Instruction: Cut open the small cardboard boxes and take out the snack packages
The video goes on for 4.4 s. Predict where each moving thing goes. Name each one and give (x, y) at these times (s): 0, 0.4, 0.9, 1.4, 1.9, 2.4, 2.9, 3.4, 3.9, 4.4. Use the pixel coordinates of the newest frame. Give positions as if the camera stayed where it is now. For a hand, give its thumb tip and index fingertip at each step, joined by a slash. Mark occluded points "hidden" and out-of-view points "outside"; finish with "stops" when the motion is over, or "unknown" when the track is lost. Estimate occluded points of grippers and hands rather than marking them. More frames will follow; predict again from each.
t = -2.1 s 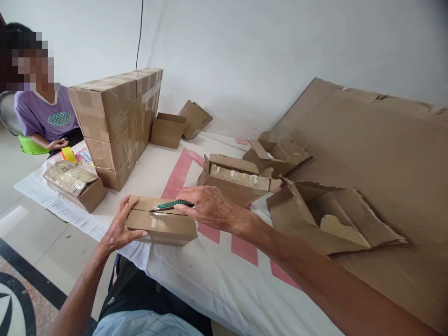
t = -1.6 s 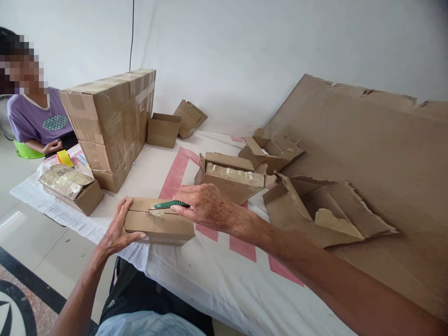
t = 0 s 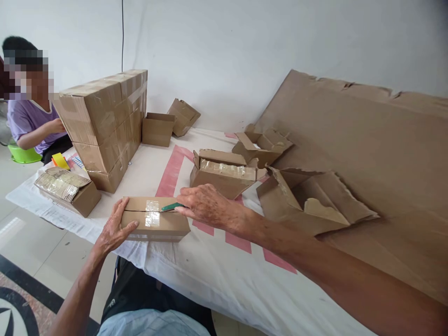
small plain cardboard box: (154, 219) (155, 220) (154, 219) (152, 220) (151, 219) (154, 217) (159, 223) (160, 224) (163, 225) (163, 218)
green utility knife: (174, 206) (233, 204) (226, 239) (230, 245) stops
small green and white packet: hidden hidden hidden (160, 224) (160, 224) (160, 224) (160, 224) (148, 225) (149, 220) (173, 171)
left hand: (136, 220)/(129, 198) (135, 222)/(125, 199) (131, 224)/(123, 225) (138, 230)/(138, 223) (138, 239)/(136, 191) (150, 222)/(142, 214) (148, 237)/(130, 197) (147, 239)/(132, 199) (145, 234)/(134, 201) (142, 211)/(144, 208)
right hand: (175, 207)/(181, 208) (233, 208)/(222, 202) (224, 238)/(223, 229) (193, 235)/(176, 230) (186, 252)/(176, 226) (175, 219)/(170, 203) (194, 210)/(187, 207) (154, 231)/(151, 224) (160, 229)/(156, 221) (172, 178)/(172, 176)

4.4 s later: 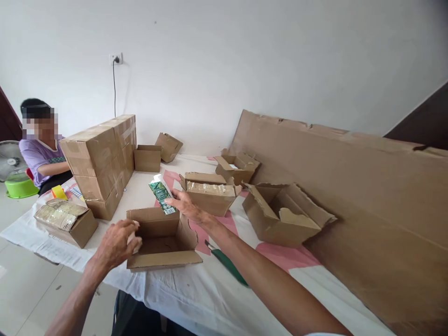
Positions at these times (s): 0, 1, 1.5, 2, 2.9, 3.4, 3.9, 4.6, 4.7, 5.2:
small plain cardboard box: (161, 241) (156, 246) (156, 246) (156, 246) (156, 246) (156, 246) (156, 246) (159, 245) (156, 237) (149, 183)
small green and white packet: (162, 194) (154, 176) (152, 178) (154, 169) (149, 178) (151, 173) (152, 172) (152, 172) (152, 172) hidden
left hand: (139, 234)/(142, 231) (156, 189)/(153, 175) (153, 189)/(150, 175) (155, 183)/(152, 167) (146, 186)/(147, 180) (152, 174)/(150, 171) (156, 164)/(159, 161) (147, 265)/(149, 266) (143, 249)/(145, 254) (143, 190)/(144, 193)
right hand: (163, 200)/(164, 199) (155, 182)/(151, 176) (153, 186)/(148, 174) (156, 179)/(152, 165) (183, 208)/(175, 201) unknown

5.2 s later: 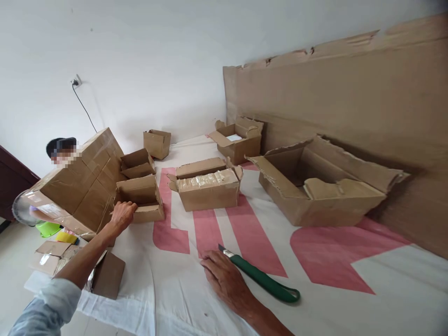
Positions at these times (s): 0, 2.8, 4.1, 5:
small plain cardboard box: (140, 200) (140, 181) stops
small cardboard box covered in shiny tape: (102, 273) (102, 273) (102, 273) (142, 275)
right hand: (209, 266)/(200, 268) (212, 263)/(202, 265) (212, 283)/(211, 282) (174, 286)/(170, 255)

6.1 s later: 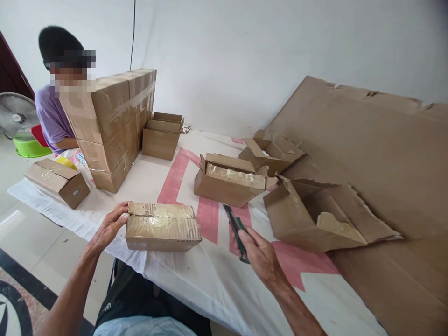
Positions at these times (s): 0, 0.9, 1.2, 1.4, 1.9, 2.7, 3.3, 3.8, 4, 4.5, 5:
green utility knife: (238, 233) (188, 217) (171, 212) (168, 212) (164, 209) (229, 246) (242, 256) stops
small cardboard box covered in shiny tape: (162, 227) (159, 230) (159, 230) (160, 229) (162, 229) (164, 226) (169, 227) (171, 232) (175, 230) (179, 233) (179, 230)
left hand: (130, 215)/(136, 214) (132, 219)/(135, 218) (129, 217)/(136, 215) (128, 221)/(134, 214) (133, 223)/(136, 215) (137, 226)/(139, 212) (140, 245)/(140, 195) (144, 241)/(142, 200) (149, 235)/(145, 203) (152, 230)/(152, 207) (138, 221)/(152, 204)

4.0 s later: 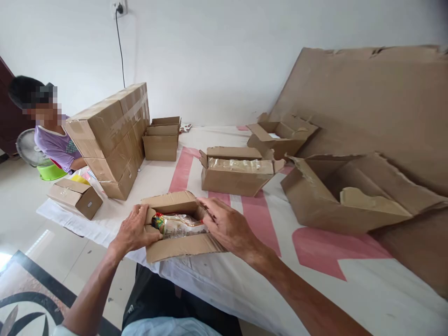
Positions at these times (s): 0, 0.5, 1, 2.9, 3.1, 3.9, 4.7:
small cardboard box covered in shiny tape: (178, 227) (182, 230) (178, 227) (187, 235) stops
red and clear rice cracker bag: (176, 225) (176, 225) (176, 225) (172, 203) (173, 183) (173, 178) (166, 155)
left hand: (158, 236)/(152, 206) (162, 231)/(159, 209) (145, 223)/(157, 205) (155, 198)/(166, 184) (167, 197)/(154, 169) (160, 182)/(148, 167) (150, 165)/(149, 166)
right hand: (208, 215)/(194, 201) (214, 212)/(203, 210) (200, 221)/(203, 223) (199, 174)/(192, 164) (199, 177)/(192, 161) (194, 187)/(188, 186) (183, 165)/(175, 155)

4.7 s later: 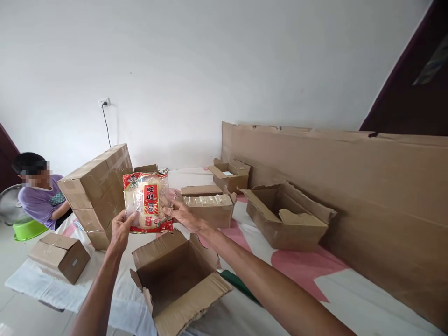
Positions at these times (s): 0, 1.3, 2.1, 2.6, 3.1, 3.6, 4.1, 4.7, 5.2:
red and clear rice cracker bag: (148, 203) (153, 204) (153, 195) (154, 220) (151, 223) (157, 223) (161, 232) (153, 195) (151, 197)
left hand: (137, 212)/(137, 212) (146, 210)/(144, 210) (145, 202)/(145, 202) (145, 216)/(138, 212) (139, 219)/(132, 221) (148, 223)/(152, 206) (152, 219)/(153, 222) (145, 191)/(146, 191) (145, 193)/(144, 188)
right hand: (163, 209)/(158, 201) (163, 207)/(161, 202) (168, 199)/(165, 199) (166, 220)/(166, 222) unknown

